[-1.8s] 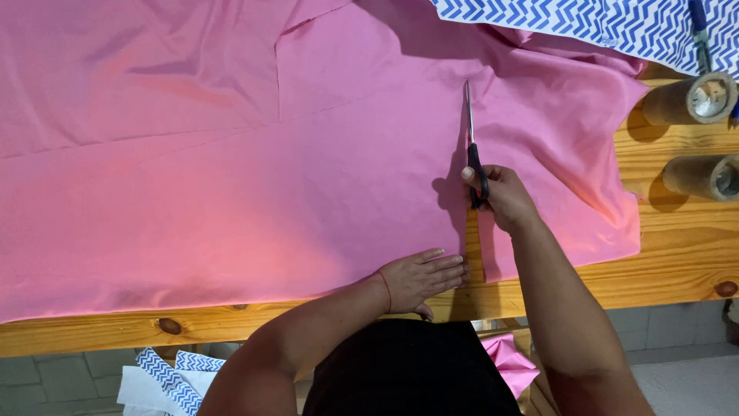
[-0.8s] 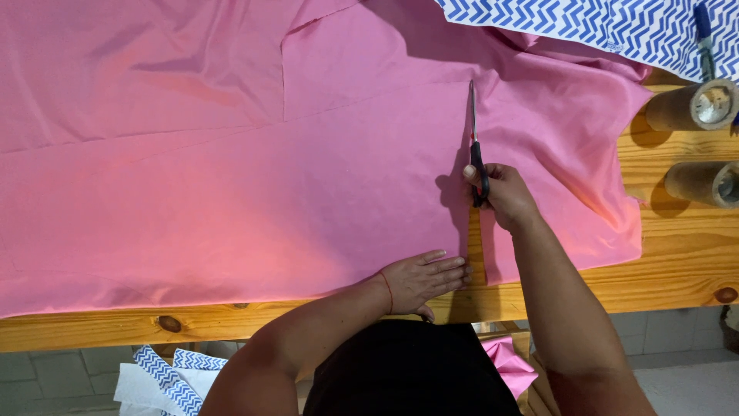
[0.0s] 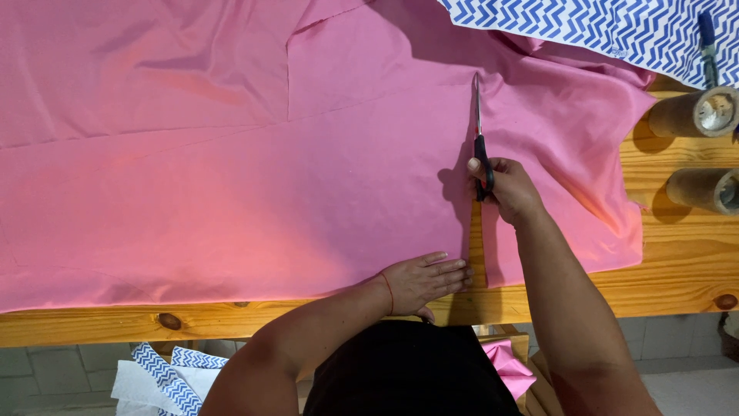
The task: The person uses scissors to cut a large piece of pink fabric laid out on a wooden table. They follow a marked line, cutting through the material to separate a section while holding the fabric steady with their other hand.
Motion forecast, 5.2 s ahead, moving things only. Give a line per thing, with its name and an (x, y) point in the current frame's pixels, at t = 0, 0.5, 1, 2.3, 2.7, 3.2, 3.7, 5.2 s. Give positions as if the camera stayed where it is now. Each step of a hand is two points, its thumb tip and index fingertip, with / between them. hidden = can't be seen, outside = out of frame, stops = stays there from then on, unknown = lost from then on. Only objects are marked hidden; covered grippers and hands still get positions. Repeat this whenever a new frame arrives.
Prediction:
black-handled scissors: (479, 142) (480, 141) (481, 137) (470, 268) (370, 300) (280, 345) (262, 338) (261, 334)
left hand: (431, 327)/(468, 282) (430, 327)/(468, 282) (431, 329)/(467, 281) (362, 290)/(356, 237) (240, 302)/(203, 259) (228, 337)/(206, 291) (219, 339)/(202, 292) (227, 336)/(220, 294)
right hand: (463, 157)/(475, 175) (464, 158)/(475, 174) (466, 154)/(475, 171) (466, 306)/(464, 284) (365, 334)/(368, 311) (276, 376)/(296, 373) (255, 367)/(276, 362) (255, 358)/(268, 357)

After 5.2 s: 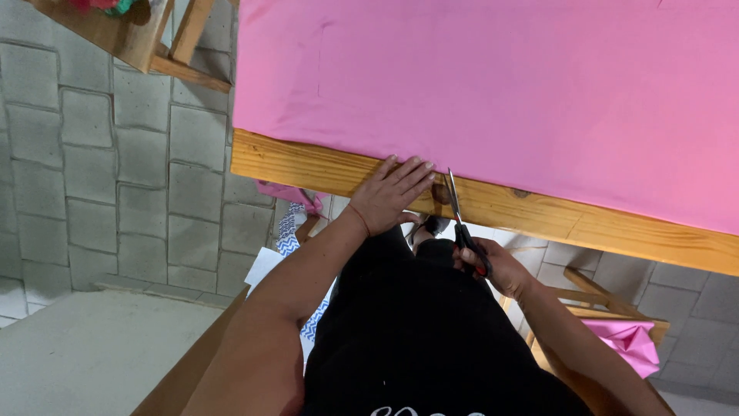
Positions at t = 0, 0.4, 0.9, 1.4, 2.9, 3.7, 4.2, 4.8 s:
black-handled scissors: (461, 229) (453, 220) (450, 212) (453, 211) (455, 209) (456, 208) (463, 205) (466, 193)
right hand: (456, 248)/(456, 254) (445, 241)/(450, 246) (442, 231)/(447, 238) (445, 232)/(452, 240) (444, 229)/(457, 241) (446, 231)/(460, 240) (457, 231)/(472, 236) (466, 220)/(481, 222)

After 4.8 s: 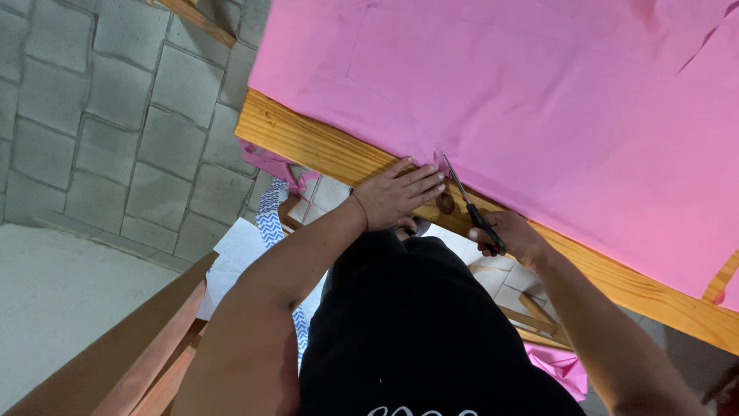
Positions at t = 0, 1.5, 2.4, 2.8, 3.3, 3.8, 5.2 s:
black-handled scissors: (471, 208) (474, 205) (471, 196) (467, 189) (464, 184) (463, 179) (459, 167)
right hand: (466, 234)/(478, 239) (468, 232)/(481, 234) (467, 223)/(481, 224) (461, 216)/(475, 219) (458, 212)/(473, 214) (457, 207)/(472, 211) (457, 195)/(473, 195)

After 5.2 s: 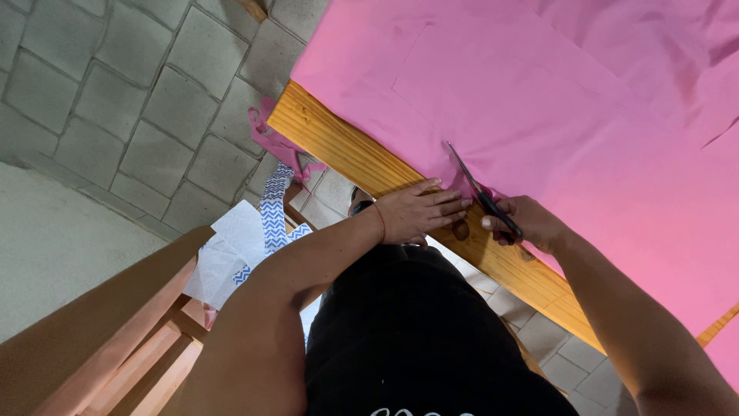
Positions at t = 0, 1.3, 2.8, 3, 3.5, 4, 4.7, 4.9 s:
black-handled scissors: (483, 198) (476, 182) (472, 165) (470, 164) (468, 158) (465, 155) (461, 150) (461, 149)
right hand: (476, 225)/(490, 227) (470, 210)/(486, 213) (469, 193)/(484, 196) (469, 193)/(486, 195) (463, 186)/(483, 187) (461, 184)/(480, 184) (457, 179)/(476, 181) (456, 179)/(475, 180)

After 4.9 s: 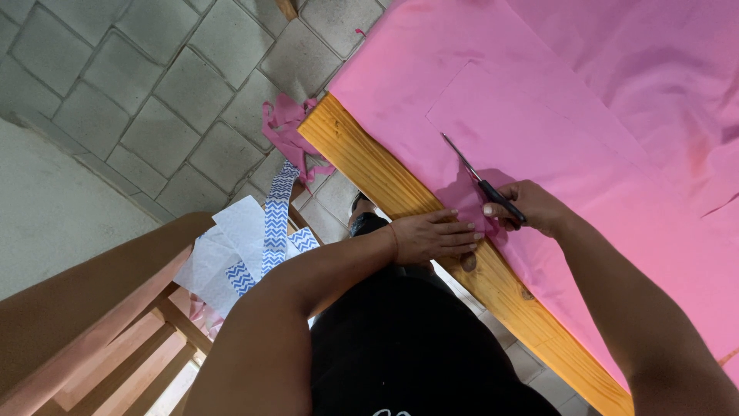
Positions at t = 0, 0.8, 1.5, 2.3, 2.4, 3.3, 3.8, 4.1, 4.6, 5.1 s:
black-handled scissors: (484, 185) (480, 178) (475, 170) (466, 158) (465, 158) (462, 153) (463, 153) (532, 203) (456, 259) (394, 205)
large pink fabric sheet: (603, 154) (603, 154) (603, 154) (603, 154) (603, 154) (603, 154) (603, 154) (631, 182) (583, 162) (536, 114)
left hand: (440, 279)/(476, 246) (427, 269)/(474, 247) (434, 283)/(472, 247) (435, 280)/(473, 248) (433, 278)/(472, 248) (429, 274)/(473, 249) (447, 282)/(474, 245) (451, 241)/(473, 233) (351, 128)/(349, 104) (393, 157)/(419, 106)
right hand: (475, 213)/(493, 217) (473, 206)/(489, 208) (468, 197)/(488, 201) (459, 188)/(478, 192) (460, 186)/(479, 190) (456, 182)/(474, 185) (458, 184)/(478, 187) (528, 230)/(547, 240) (445, 282)/(454, 290) (375, 217)/(374, 232)

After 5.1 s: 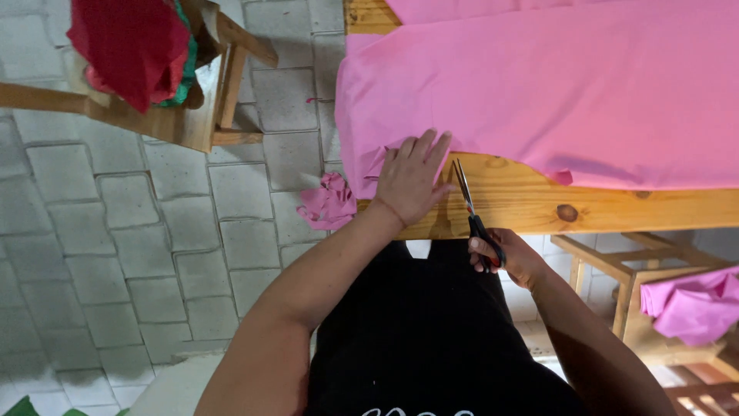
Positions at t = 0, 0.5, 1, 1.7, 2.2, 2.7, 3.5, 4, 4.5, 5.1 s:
black-handled scissors: (475, 220) (468, 216) (464, 191) (464, 182) (464, 182) (464, 180) (466, 172) (467, 167) (468, 162) (468, 149)
large pink fabric sheet: (566, 90) (603, 119) (595, 118) (594, 117) (595, 116) stops
left hand: (452, 187)/(448, 135) (443, 166)/(448, 157) (439, 169)/(442, 161) stops
right hand: (467, 240)/(472, 249) (456, 234)/(457, 244) (446, 207)/(450, 225) (446, 197)/(448, 214) (447, 197)/(452, 216) (447, 194)/(452, 215) (449, 184)/(452, 204) (450, 180)/(453, 199) (450, 173)/(456, 194) (447, 160)/(453, 182)

